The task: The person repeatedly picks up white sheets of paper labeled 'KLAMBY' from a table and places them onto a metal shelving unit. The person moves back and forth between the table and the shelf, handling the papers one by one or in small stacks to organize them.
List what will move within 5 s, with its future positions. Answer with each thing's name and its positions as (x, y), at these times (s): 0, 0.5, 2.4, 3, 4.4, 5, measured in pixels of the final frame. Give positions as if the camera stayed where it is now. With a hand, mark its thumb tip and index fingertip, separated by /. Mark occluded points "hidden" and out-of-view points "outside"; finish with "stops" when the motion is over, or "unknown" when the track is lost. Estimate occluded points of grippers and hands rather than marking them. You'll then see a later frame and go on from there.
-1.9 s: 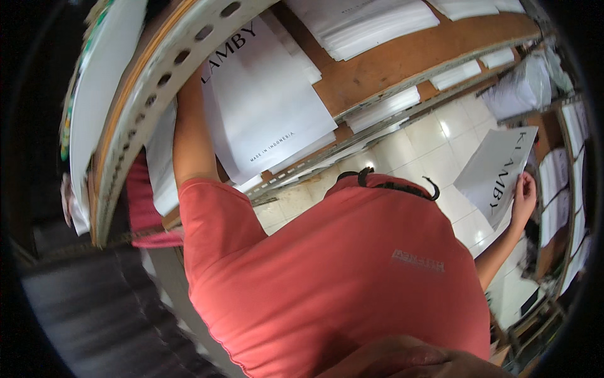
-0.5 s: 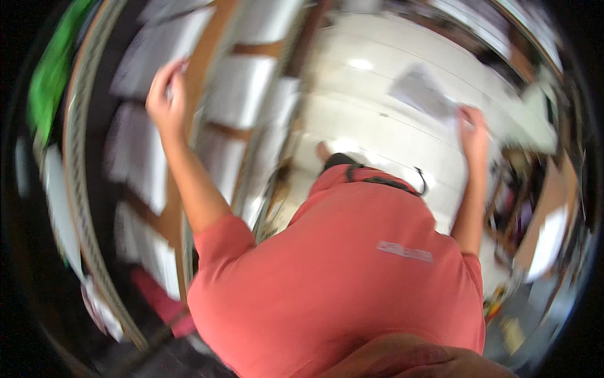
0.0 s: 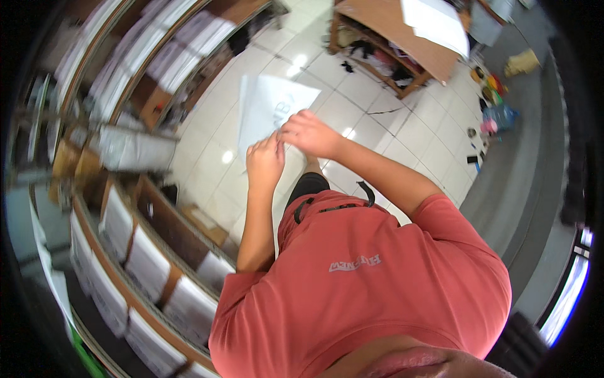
white KLAMBY printed sheet: (269, 112) (307, 37) outside outside (280, 14) (299, 113)
left hand: (281, 142)/(278, 133) (302, 57)/(299, 61) outside outside (253, 24)/(252, 22) (272, 144)/(265, 142)
right hand: (294, 141)/(286, 137) (316, 54)/(310, 50) (390, 43)/(397, 59) (391, 43)/(398, 59) (392, 42)/(399, 59) (389, 41)/(393, 54)

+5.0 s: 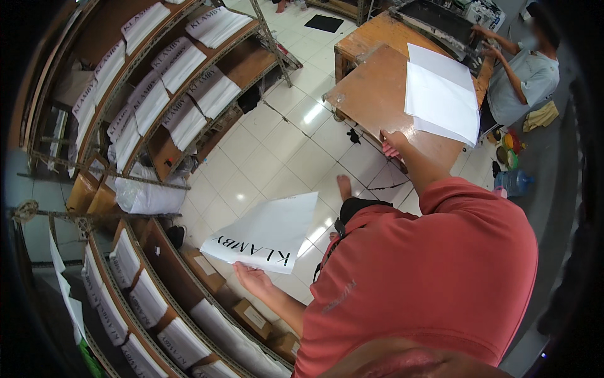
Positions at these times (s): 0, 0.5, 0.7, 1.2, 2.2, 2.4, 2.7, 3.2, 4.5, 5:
white KLAMBY printed sheet: (266, 232) (248, 279) (250, 283) (279, 233) (257, 189) (235, 191) (219, 176) (230, 138) (258, 114) (254, 129)
white KLAMBY printed sheet: hidden hidden hidden hidden hidden hidden (440, 31) (440, 31) (379, 87) (377, 111)
left hand: (237, 264)/(235, 256) (240, 287)/(234, 285) (239, 288)/(234, 285) (261, 230)/(253, 226) (228, 194)/(225, 191) (214, 191)/(215, 190) (207, 176)/(208, 174) (216, 135)/(215, 136) (228, 118)/(228, 120) (226, 136)/(225, 138)
right hand: (381, 130)/(385, 146) (388, 211)/(393, 209) (386, 207)/(393, 205) (401, 215)/(406, 214) (388, 205)/(394, 203) (354, 196)/(363, 197) (337, 187)/(341, 185) (388, 131)/(389, 149) (374, 91)/(376, 88) (414, 81)/(415, 83)

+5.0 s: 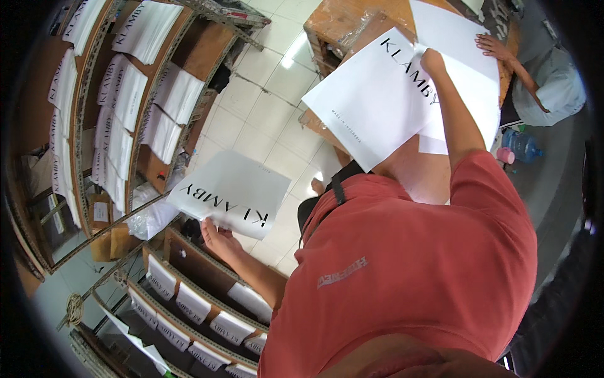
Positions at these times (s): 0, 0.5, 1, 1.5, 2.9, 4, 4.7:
white KLAMBY printed sheet: (231, 193) (242, 226) (275, 290) (311, 342) (297, 360) outside outside
white KLAMBY printed sheet: (374, 99) (371, 104) (292, 249) (258, 305) (242, 337) (230, 356) (207, 345)
left hand: (208, 221)/(207, 218) (226, 258)/(223, 253) (282, 326)/(279, 321) (309, 362)/(308, 361) outside (223, 346)/(209, 339) (211, 331)/(201, 324)
right hand: (424, 58)/(425, 58) (411, 77)/(412, 64) (280, 225)/(267, 220) (237, 278)/(229, 276) (227, 333)/(220, 332) (217, 371)/(210, 369) (199, 358)/(194, 359)

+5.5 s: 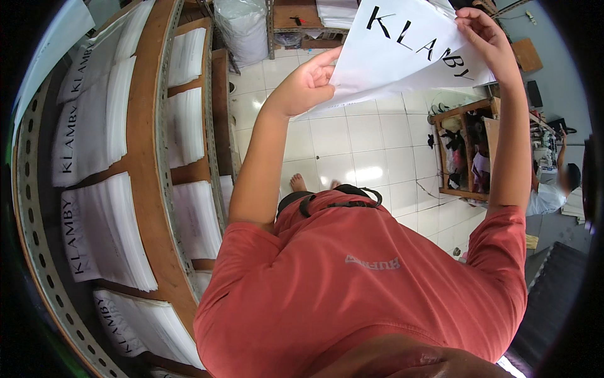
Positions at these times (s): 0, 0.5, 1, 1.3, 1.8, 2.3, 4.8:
white KLAMBY printed sheet: (401, 55) (393, 23) (365, 40) outside hidden hidden hidden
left hand: (342, 84)/(346, 48) (335, 39)/outside (375, 1)/outside unknown
right hand: (464, 27)/(458, 16) outside outside (453, 27)/(445, 20) (396, 167)/(394, 170) (391, 171)/(391, 172) (419, 224)/(418, 227)

